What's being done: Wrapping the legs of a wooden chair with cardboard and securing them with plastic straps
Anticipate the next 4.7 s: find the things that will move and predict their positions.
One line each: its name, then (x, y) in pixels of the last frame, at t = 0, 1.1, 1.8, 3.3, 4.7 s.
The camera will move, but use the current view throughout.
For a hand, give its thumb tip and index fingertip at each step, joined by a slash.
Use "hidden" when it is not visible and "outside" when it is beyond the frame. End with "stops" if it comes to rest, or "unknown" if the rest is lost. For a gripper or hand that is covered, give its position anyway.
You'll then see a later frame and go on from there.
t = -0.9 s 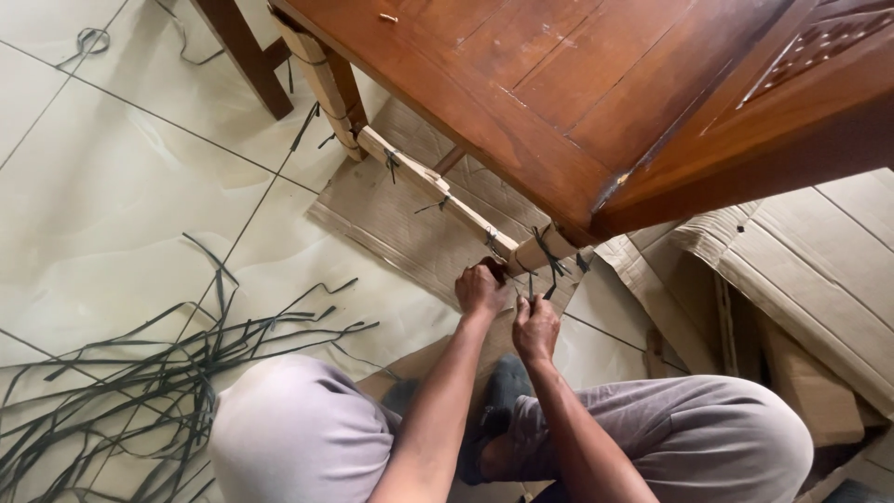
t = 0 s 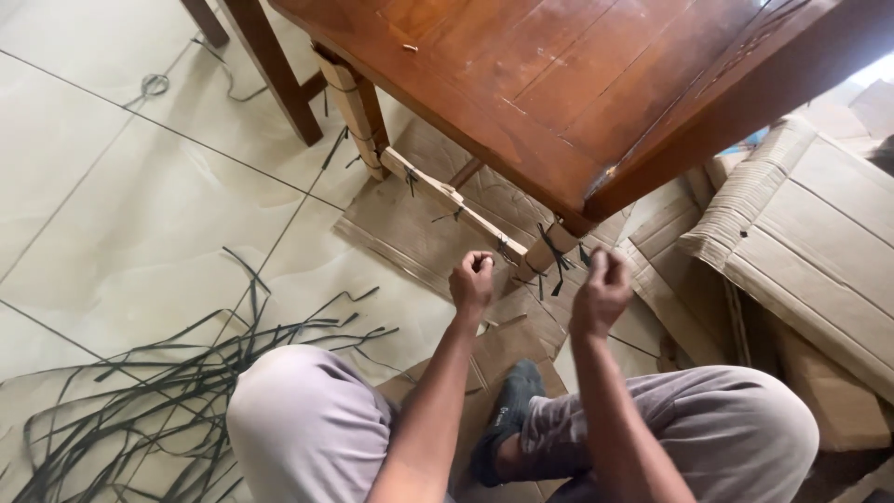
wooden chair with cardboard-wrapped legs: (559, 91) (542, 45) (535, 14) (528, 53) (548, 74)
left hand: (489, 262)/(492, 259) (456, 155)/(448, 139) (337, 32)/(294, 47) (388, 182)/(365, 178) (450, 130)/(407, 145)
right hand: (601, 256)/(599, 249) (554, 170)/(615, 168) (606, 142)/(630, 154) (725, 128)/(756, 130) (615, 182)/(669, 168)

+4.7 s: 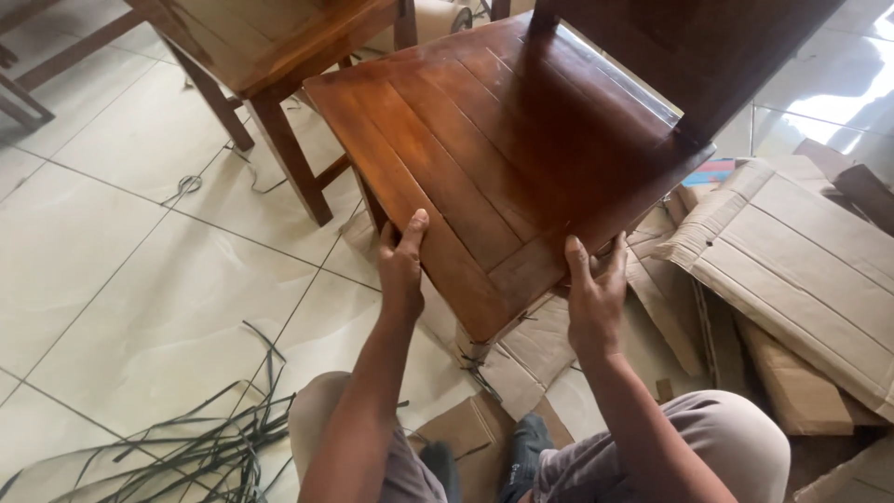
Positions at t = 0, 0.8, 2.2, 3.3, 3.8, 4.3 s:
wooden chair with cardboard-wrapped legs: (510, 161) (530, 127) (558, 108) (560, 142) (580, 130) (584, 126)
left hand: (430, 208)/(398, 221) (506, 195)/(494, 205) (401, 139)/(374, 138) (458, 257)/(441, 221) (496, 258)/(467, 219) (561, 278)/(526, 244)
right hand: (572, 242)/(620, 229) (639, 163)/(657, 139) (686, 210)/(696, 187) (684, 211)/(731, 206) (719, 160)/(724, 142) (741, 130)/(732, 121)

